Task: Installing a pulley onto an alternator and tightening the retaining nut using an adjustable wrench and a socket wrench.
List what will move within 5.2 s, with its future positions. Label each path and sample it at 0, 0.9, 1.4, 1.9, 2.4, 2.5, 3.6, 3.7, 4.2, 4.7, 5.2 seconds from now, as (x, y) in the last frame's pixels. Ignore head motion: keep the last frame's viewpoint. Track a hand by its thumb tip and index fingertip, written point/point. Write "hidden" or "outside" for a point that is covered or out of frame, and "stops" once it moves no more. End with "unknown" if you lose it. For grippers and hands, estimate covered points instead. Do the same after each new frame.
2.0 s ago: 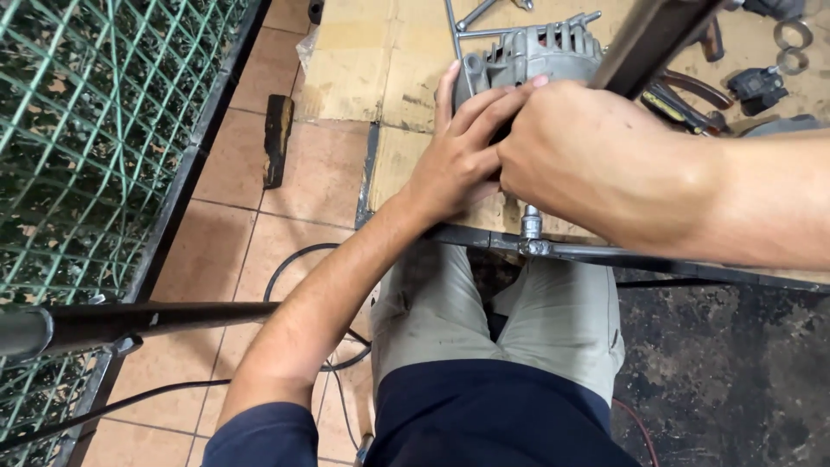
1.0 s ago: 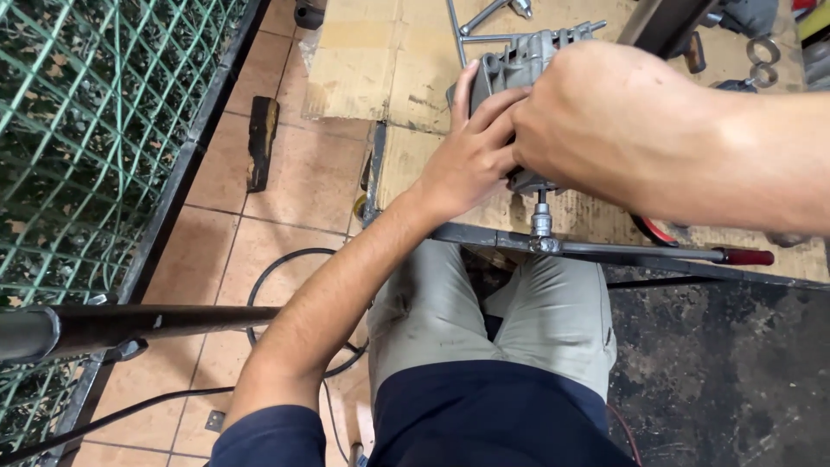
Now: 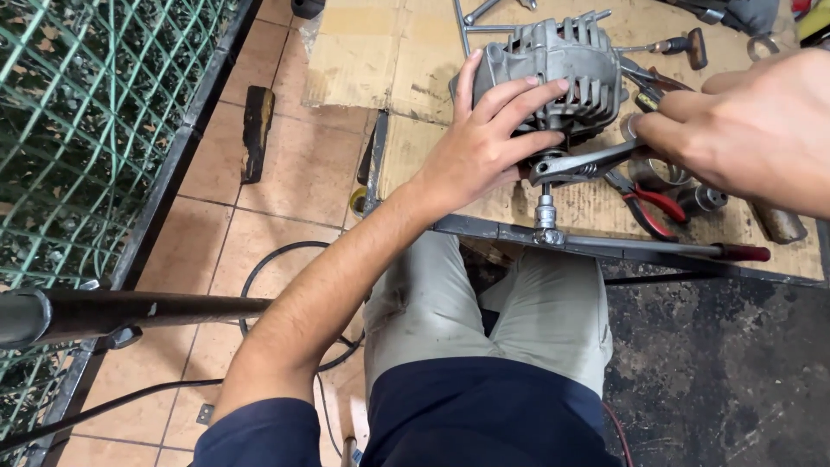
large steel adjustable wrench: (633, 148) (636, 188) (676, 179) (688, 182) (643, 178) (642, 179) (658, 188) (681, 189) (696, 192) (595, 151) (580, 152)
left hand: (533, 132)/(558, 131) (530, 172)/(559, 132) (531, 161)/(557, 135) (534, 164)/(559, 136) (538, 151)/(557, 135) (540, 155)/(556, 136) (539, 149)/(557, 132) (543, 153)/(558, 133) (541, 161)/(559, 136) (549, 157)/(552, 138) (545, 149)/(545, 143)
right hand: (702, 131)/(669, 115) (627, 200)/(633, 183) (677, 187)/(681, 173) (704, 198)/(690, 186) (661, 185)/(662, 170) (658, 186)/(662, 171) (662, 199)/(652, 182) (691, 201)/(681, 181) (691, 212)/(699, 185) (547, 183)/(576, 151) (536, 175)/(576, 141)

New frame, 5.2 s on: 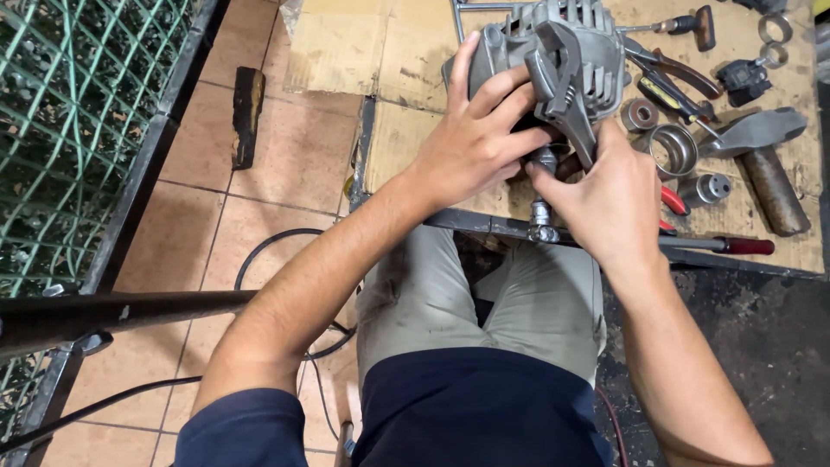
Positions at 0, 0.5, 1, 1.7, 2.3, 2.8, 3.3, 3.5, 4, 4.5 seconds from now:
large steel adjustable wrench: (582, 143) (593, 145) (593, 145) (660, 148) (638, 69) (539, 51) (688, 51) (694, 53) (599, 164) (653, 173)
grey metal alternator: (545, 62) (546, 63) (548, 62) (548, 71) (543, 54) (585, 59) (545, 51) (543, 54) (548, 68) (547, 67)
left hand: (546, 140)/(546, 134) (548, 152)/(557, 126) (556, 158)/(549, 135) (543, 132)/(566, 122) (519, 135)/(557, 118) (532, 145)/(468, 48) (544, 152)/(562, 128) (549, 150)/(567, 121) (545, 133)/(568, 122) (522, 167)/(564, 129)
right hand: (535, 167)/(579, 131) (547, 165)/(577, 153) (539, 173)/(579, 144) (688, 153)/(671, 122) (559, 164)/(561, 146) (498, 143)/(521, 119) (618, 132)/(635, 159) (624, 137)/(647, 148) (692, 117)/(687, 129) (667, 181)/(681, 163)

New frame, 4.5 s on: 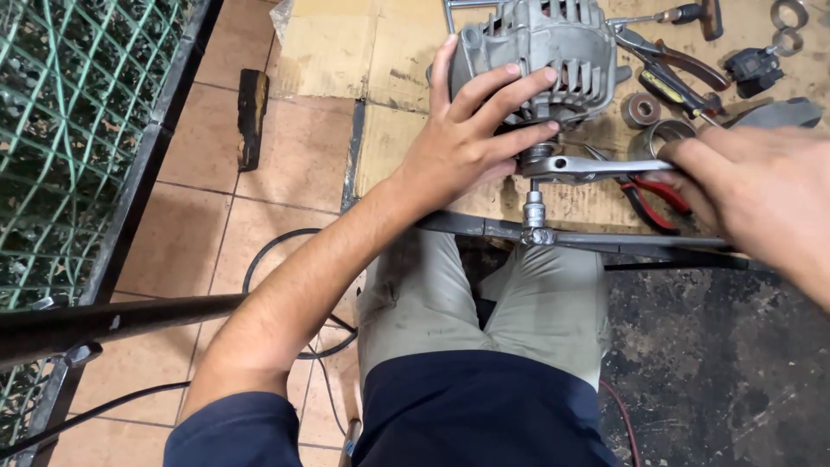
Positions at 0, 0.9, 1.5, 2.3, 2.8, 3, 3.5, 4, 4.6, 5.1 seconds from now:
large steel adjustable wrench: (648, 166) (693, 172) (692, 174) (643, 160) (631, 174) (625, 181) (685, 181) (728, 127) (676, 129) (692, 133)
left hand: (514, 163)/(552, 123) (532, 141)/(549, 122) (530, 139)/(549, 122) (535, 141)/(549, 122) (532, 140)/(550, 116) (539, 142)/(551, 118) (527, 141)/(547, 118) (533, 137)/(546, 119) stops
right hand: (663, 173)/(677, 154) (710, 187)/(703, 163) (723, 183)/(701, 161) (687, 164)/(681, 145) (650, 188)/(650, 170) (633, 199)/(627, 181) (664, 201)/(680, 194) (744, 154)/(738, 139) (661, 148)/(683, 103) (517, 165)/(567, 148)

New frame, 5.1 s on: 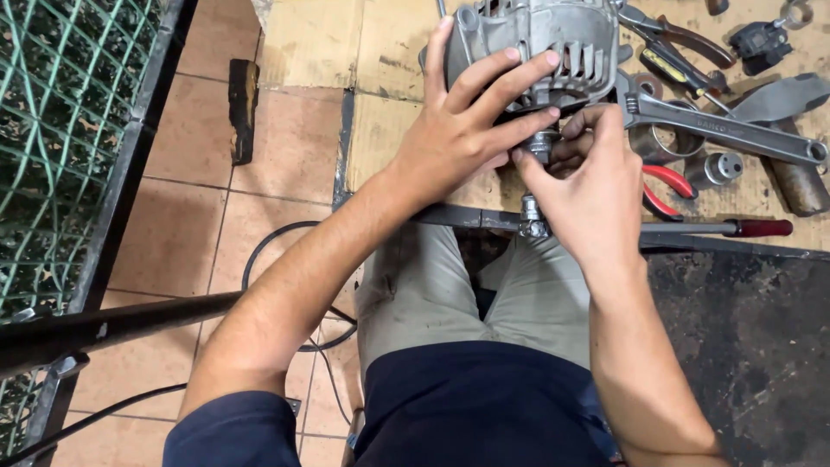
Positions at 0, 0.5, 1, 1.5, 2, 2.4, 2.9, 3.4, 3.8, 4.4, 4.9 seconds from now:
large steel adjustable wrench: (716, 128) (716, 128) (716, 128) (716, 128) (716, 128) (716, 128) (716, 128) (702, 119) (731, 87) (635, 125) (662, 42)
socket wrench with red handle: (655, 227) (655, 227) (655, 227) (655, 227) (655, 227) (658, 225) (664, 211) (649, 216) stops
left hand: (531, 121)/(549, 107) (541, 120)/(548, 108) (545, 129)/(550, 110) (515, 135)/(552, 108) (528, 129)/(550, 107) (534, 127)/(552, 107) (518, 139)/(550, 109) (531, 130)/(549, 109) (524, 124)/(551, 103) (534, 129)/(556, 106) (532, 126)/(550, 102)
right hand: (520, 156)/(572, 138) (532, 152)/(568, 146) (540, 146)/(569, 149) (631, 115)/(659, 105) (591, 260)/(600, 190) (535, 236)/(534, 190) (538, 236)/(526, 196) (669, 136)/(689, 95) (715, 108)/(732, 59) (682, 97)/(649, 74) (588, 131)/(642, 138)

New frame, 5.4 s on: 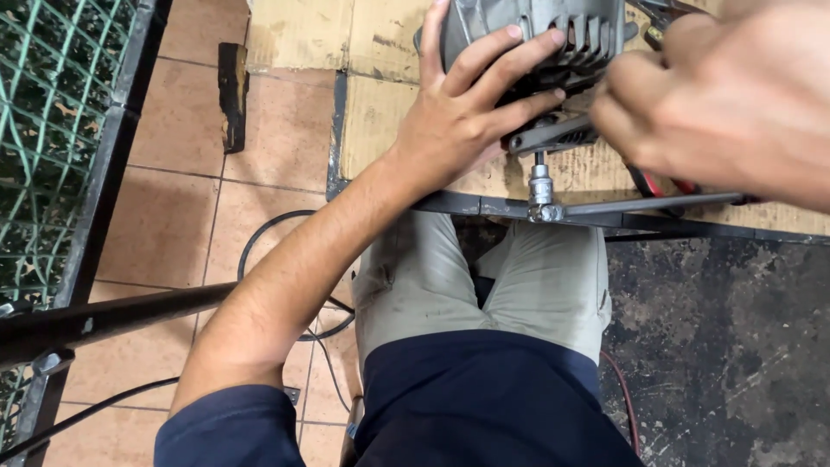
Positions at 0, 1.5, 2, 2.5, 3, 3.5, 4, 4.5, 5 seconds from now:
large steel adjustable wrench: (586, 126) (703, 137) (684, 137) (656, 125) (647, 134) (643, 140) (740, 108) (711, 87) (720, 86)
left hand: (534, 107)/(561, 86) (529, 117)/(554, 89) (515, 129)/(557, 87) (529, 123)/(559, 85) (534, 100)/(560, 82) (521, 106)/(556, 87) (513, 115)/(555, 87) (509, 118)/(554, 86) (533, 106)/(554, 85)
right hand: (657, 76)/(663, 92) (704, 161)/(706, 111) (712, 154)/(680, 132) (680, 145)/(663, 123) (657, 148)/(646, 128) (633, 160)/(614, 145) (733, 128)/(733, 109) (685, 96)/(709, 63) (524, 134)/(579, 105)

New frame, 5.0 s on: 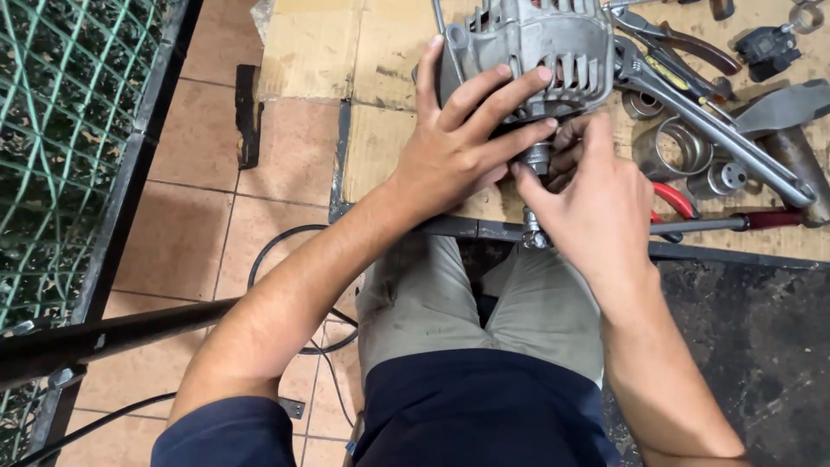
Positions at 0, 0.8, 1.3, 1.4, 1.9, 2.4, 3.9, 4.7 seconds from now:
large steel adjustable wrench: (709, 126) (709, 126) (709, 126) (709, 126) (709, 126) (709, 126) (664, 154) (648, 101)
left hand: (529, 137)/(548, 118) (544, 144)/(551, 117) (546, 146)/(549, 119) (543, 144)/(550, 118) (518, 159)/(555, 115) (543, 151)/(554, 117) (505, 165)/(551, 122) (551, 152)/(547, 105)
right hand: (520, 164)/(573, 137) (528, 166)/(570, 161) (529, 163)/(568, 159) (527, 165)/(569, 161) (612, 158)/(625, 143) (528, 176)/(571, 166) (690, 151)/(663, 127) (577, 204)/(562, 149)

